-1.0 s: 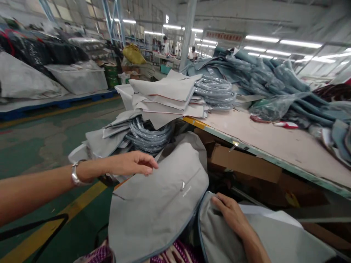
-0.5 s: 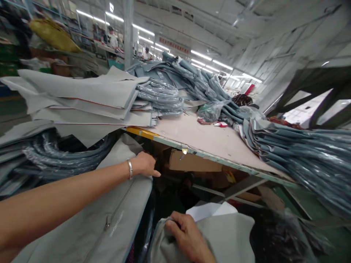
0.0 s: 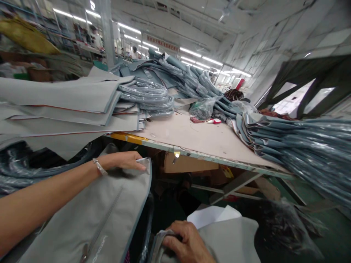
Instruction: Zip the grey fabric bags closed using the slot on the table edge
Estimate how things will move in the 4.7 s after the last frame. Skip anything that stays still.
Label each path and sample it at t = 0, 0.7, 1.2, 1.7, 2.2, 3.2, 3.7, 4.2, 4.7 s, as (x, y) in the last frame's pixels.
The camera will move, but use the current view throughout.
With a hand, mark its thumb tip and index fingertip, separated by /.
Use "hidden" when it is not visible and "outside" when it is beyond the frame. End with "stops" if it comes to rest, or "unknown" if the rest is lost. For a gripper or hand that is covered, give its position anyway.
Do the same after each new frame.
grey bag panel with zip pocket: (96, 216) (80, 227) (124, 198) (147, 176) (149, 176) (153, 176) stops
grey bag panel with patch pockets: (219, 241) (214, 260) (204, 217) (194, 184) (192, 178) (190, 179) (189, 178) (189, 178) (188, 175)
left hand: (145, 170)/(134, 170) (147, 165)/(136, 169) (168, 158)/(154, 162) (174, 156)/(163, 160) unknown
right hand: (165, 241)/(166, 249) (199, 215)/(213, 232) (193, 178)/(202, 192) (183, 159)/(189, 167) (182, 156)/(188, 165) (181, 156)/(184, 164) (181, 155)/(184, 162) stops

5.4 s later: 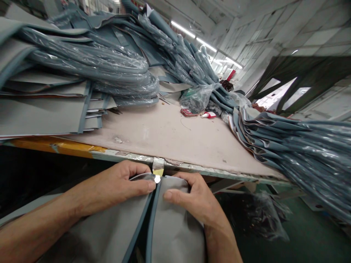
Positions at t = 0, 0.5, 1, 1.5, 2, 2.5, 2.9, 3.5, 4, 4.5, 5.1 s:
grey bag panel with zip pocket: (112, 232) (114, 230) (112, 230) (117, 228) (119, 226) (113, 227) (113, 227) (116, 227) (119, 225) stops
left hand: (159, 187)/(148, 192) (158, 181)/(146, 190) (157, 181)/(144, 192) (161, 180)/(146, 188) (159, 175)/(147, 184) (156, 182)/(148, 188) (156, 184)/(145, 191) (158, 181)/(146, 189) (159, 179)/(144, 187) stops
right hand: (162, 194)/(167, 193) (163, 185)/(167, 189) (162, 181)/(166, 186) (164, 176)/(165, 183) (164, 173)/(166, 181) (163, 180)/(166, 186) (164, 182)/(167, 187) (163, 180)/(166, 186) (164, 178)/(166, 185) stops

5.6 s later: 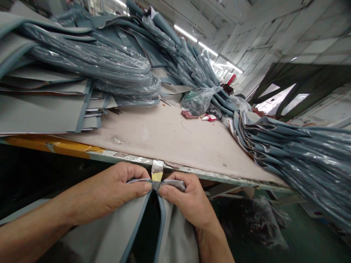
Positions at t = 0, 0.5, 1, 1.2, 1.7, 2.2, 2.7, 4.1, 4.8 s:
grey bag panel with zip pocket: (110, 235) (110, 236) (114, 232) (114, 232) (113, 229) (107, 236) (108, 227) (110, 232) (110, 232)
left hand: (153, 186)/(143, 194) (155, 185)/(145, 194) (158, 182)/(144, 190) (159, 179)/(143, 187) (157, 176)/(145, 185) (159, 186)/(150, 193) (154, 194)/(144, 194) (154, 192)/(144, 196) (157, 190)/(145, 193)
right hand: (158, 190)/(163, 194) (159, 191)/(164, 194) (159, 184)/(165, 191) (159, 181)/(165, 189) (165, 186)/(169, 190) (155, 194)/(167, 200) (156, 198)/(166, 201) (157, 195)/(169, 199) (158, 194)/(167, 198)

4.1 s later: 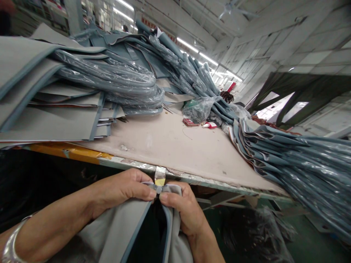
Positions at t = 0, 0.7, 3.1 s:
grey bag panel with zip pocket: (118, 234) (118, 234) (80, 255)
left hand: (157, 197)/(148, 200) (160, 195)/(149, 198) (175, 148)/(167, 151)
right hand: (160, 200)/(171, 204) (161, 199)/(170, 203) (177, 155)/(178, 154)

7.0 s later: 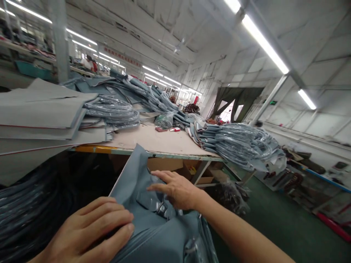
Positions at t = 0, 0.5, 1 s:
grey bag panel with zip pocket: (143, 226) (130, 228) (123, 243)
grey bag panel with patch pockets: (189, 230) (163, 183) (158, 177)
right hand: (169, 199)/(150, 189) (208, 151)/(211, 148) (188, 139)/(193, 128)

